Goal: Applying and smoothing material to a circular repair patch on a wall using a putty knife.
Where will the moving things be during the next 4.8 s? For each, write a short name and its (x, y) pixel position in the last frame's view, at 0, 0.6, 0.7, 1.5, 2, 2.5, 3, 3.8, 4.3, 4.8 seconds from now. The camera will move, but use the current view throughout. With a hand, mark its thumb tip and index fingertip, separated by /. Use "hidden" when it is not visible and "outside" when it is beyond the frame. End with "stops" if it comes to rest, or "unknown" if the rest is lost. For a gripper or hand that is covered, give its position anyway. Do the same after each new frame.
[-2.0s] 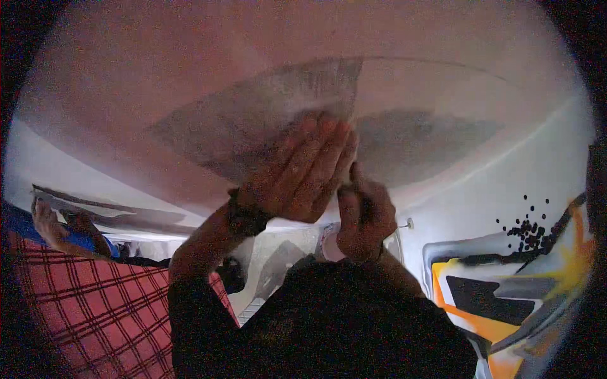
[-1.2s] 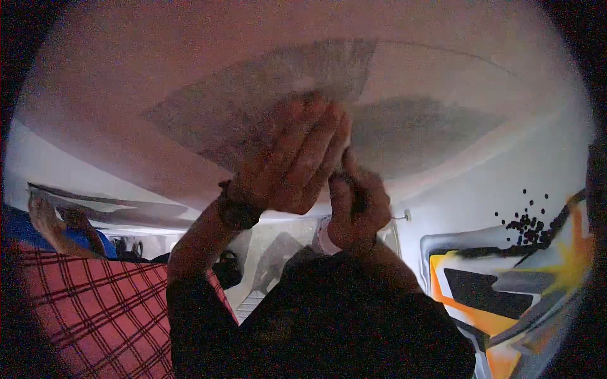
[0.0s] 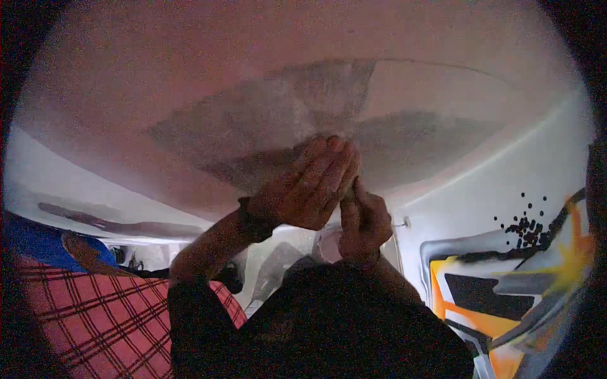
metal putty knife: (345, 187) (346, 183) (354, 165) (374, 153) (373, 159) (349, 173) (347, 171) (349, 172) (370, 163) (372, 147)
left hand: (342, 176)/(351, 152) (343, 168)/(349, 140) (344, 162)/(350, 134) (367, 147)/(375, 115) (369, 143)/(376, 111) (344, 166)/(351, 137) (338, 160)/(347, 135) (345, 169)/(358, 136) (366, 156)/(384, 116) (364, 144)/(378, 108)
right hand: (349, 196)/(355, 180) (352, 194)/(359, 170) (354, 196)/(364, 168) (378, 186)/(383, 160) (378, 180)/(384, 152) (352, 190)/(357, 172) (351, 189)/(356, 165) (352, 189)/(357, 168) (362, 186)/(371, 160) (364, 178)/(381, 144)

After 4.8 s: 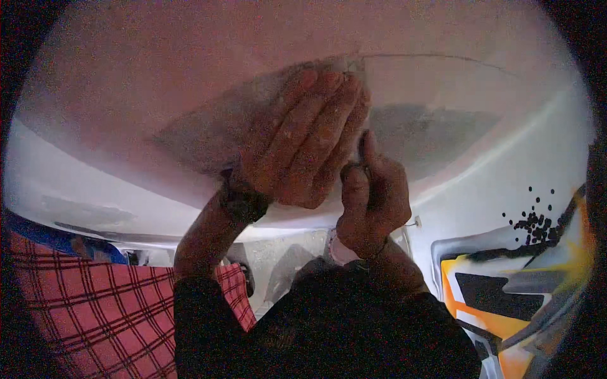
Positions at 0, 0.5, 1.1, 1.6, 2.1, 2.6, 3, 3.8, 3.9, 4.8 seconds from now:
metal putty knife: (353, 150) (340, 160) (342, 166) (349, 154) (338, 153) (350, 149) (342, 162) (465, 96) (453, 92) (266, 253)
left hand: (342, 147)/(354, 113) (327, 159)/(339, 127) (333, 156)/(346, 122) (334, 150)/(348, 119) (321, 142)/(332, 116) (335, 151)/(348, 115) (332, 138)/(343, 111) (329, 236)/(329, 219) (326, 240)/(325, 223) (249, 244)/(263, 232)
right hand: (350, 179)/(364, 146) (344, 186)/(350, 159) (344, 188)/(352, 161) (350, 181)/(356, 155) (343, 176)/(346, 152) (344, 179)/(359, 147) (342, 180)/(349, 157) (481, 123)/(484, 100) (473, 116)/(475, 91) (273, 265)/(270, 257)

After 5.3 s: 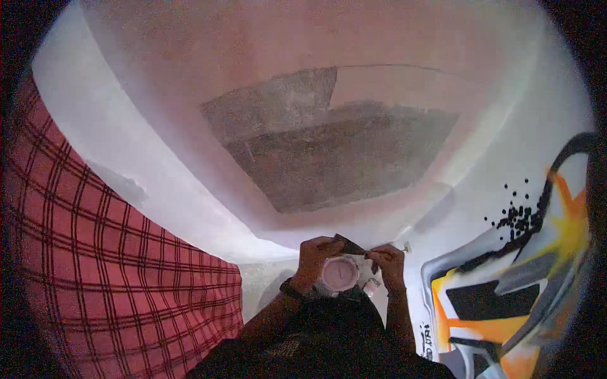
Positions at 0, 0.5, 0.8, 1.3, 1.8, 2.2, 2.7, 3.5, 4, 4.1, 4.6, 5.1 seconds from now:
metal putty knife: (359, 251) (399, 232) (354, 249) (319, 223) (335, 163) (326, 158) (327, 159) (344, 157) (344, 154) (344, 153) (336, 149) (338, 144)
left hand: (338, 243)/(339, 245) (335, 245)/(337, 246) (353, 250)/(356, 252) (319, 213)/(330, 219) (327, 142)/(334, 161) (318, 132)/(318, 157) (318, 136)/(317, 160) (342, 133)/(346, 143) (340, 127)/(346, 141) (337, 124)/(342, 138) (329, 118)/(334, 132) (331, 115)/(335, 125)
right hand: (372, 254)/(372, 253) (404, 239)/(398, 236) (359, 260)/(357, 254) (341, 246)/(333, 246) (360, 193)/(345, 197) (338, 172)/(336, 166) (337, 185)/(339, 169) (358, 185)/(354, 172) (354, 182)/(353, 170) (357, 178)/(352, 169) (351, 174)/(345, 164) (354, 167)/(346, 159)

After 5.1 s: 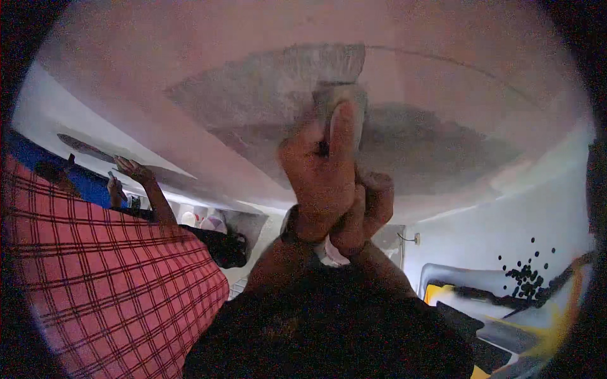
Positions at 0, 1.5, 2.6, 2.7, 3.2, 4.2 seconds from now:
metal putty knife: (346, 152) (338, 135) (335, 135) (338, 134) (326, 124) (330, 117)
left hand: (343, 109)/(348, 124) (333, 86)/(341, 117) (334, 90)/(336, 107) (331, 87)/(334, 105) (315, 76)/(318, 113) (322, 66)/(316, 118)
right hand: (362, 188)/(355, 171) (354, 176)/(352, 161) (354, 180)/(355, 169) (352, 183)/(354, 173) (341, 172)/(344, 174) (348, 168)/(344, 169)

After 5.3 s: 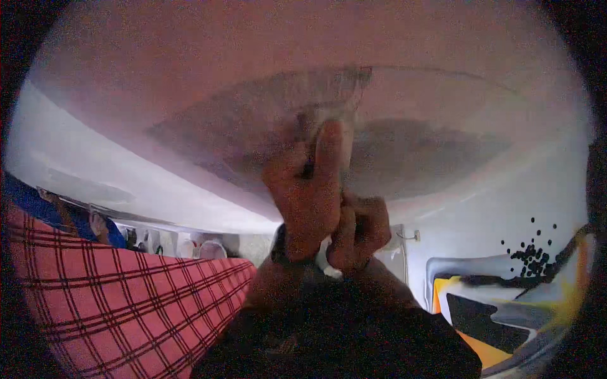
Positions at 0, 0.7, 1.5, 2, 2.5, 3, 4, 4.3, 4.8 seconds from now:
metal putty knife: (337, 172) (337, 176) (374, 179) (377, 173) (382, 174) (376, 159) (372, 193) (365, 195) (354, 190)
left hand: (331, 127)/(329, 161) (334, 124)/(334, 134) (371, 126)/(373, 151) (377, 126)/(378, 162) (383, 129)/(382, 160) (376, 119)/(374, 148) (383, 156)/(380, 169) (371, 159)/(367, 162) (358, 152)/(354, 163)
right hand: (345, 206)/(343, 205) (354, 210)/(350, 209) (387, 207)/(379, 208) (390, 206)/(386, 207) (393, 206)/(387, 209) (386, 197)/(381, 196) (378, 215)/(377, 211) (367, 218)/(371, 212) (363, 214)/(359, 213)

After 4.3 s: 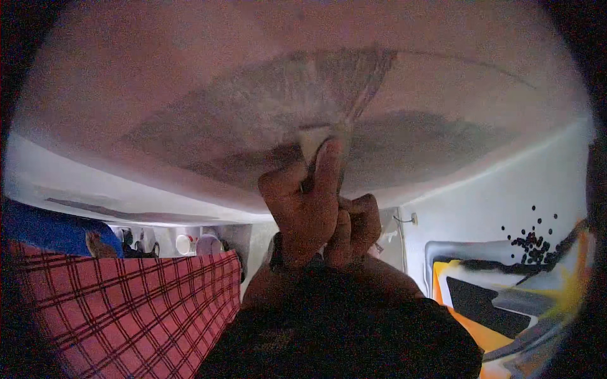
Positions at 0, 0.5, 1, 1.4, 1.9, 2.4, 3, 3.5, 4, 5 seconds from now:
metal putty knife: (332, 182) (318, 177) (328, 178) (339, 155) (324, 166) (319, 176) (333, 154) (346, 158) (359, 168) (362, 165)
left hand: (333, 140)/(330, 142) (314, 131)/(313, 145) (326, 137)/(325, 150) (340, 119)/(339, 130) (324, 119)/(323, 130) (315, 127)/(317, 137) (330, 122)/(331, 130) (343, 121)/(340, 154) (359, 123)/(353, 160) (362, 123)/(359, 145)
right hand: (340, 208)/(344, 200) (333, 204)/(330, 202) (339, 199)/(340, 196) (341, 196)/(343, 196) (328, 198)/(334, 190) (333, 202)/(331, 203) (349, 200)/(344, 203) (361, 195)/(357, 196) (371, 194)/(365, 197) (374, 189)/(373, 193)

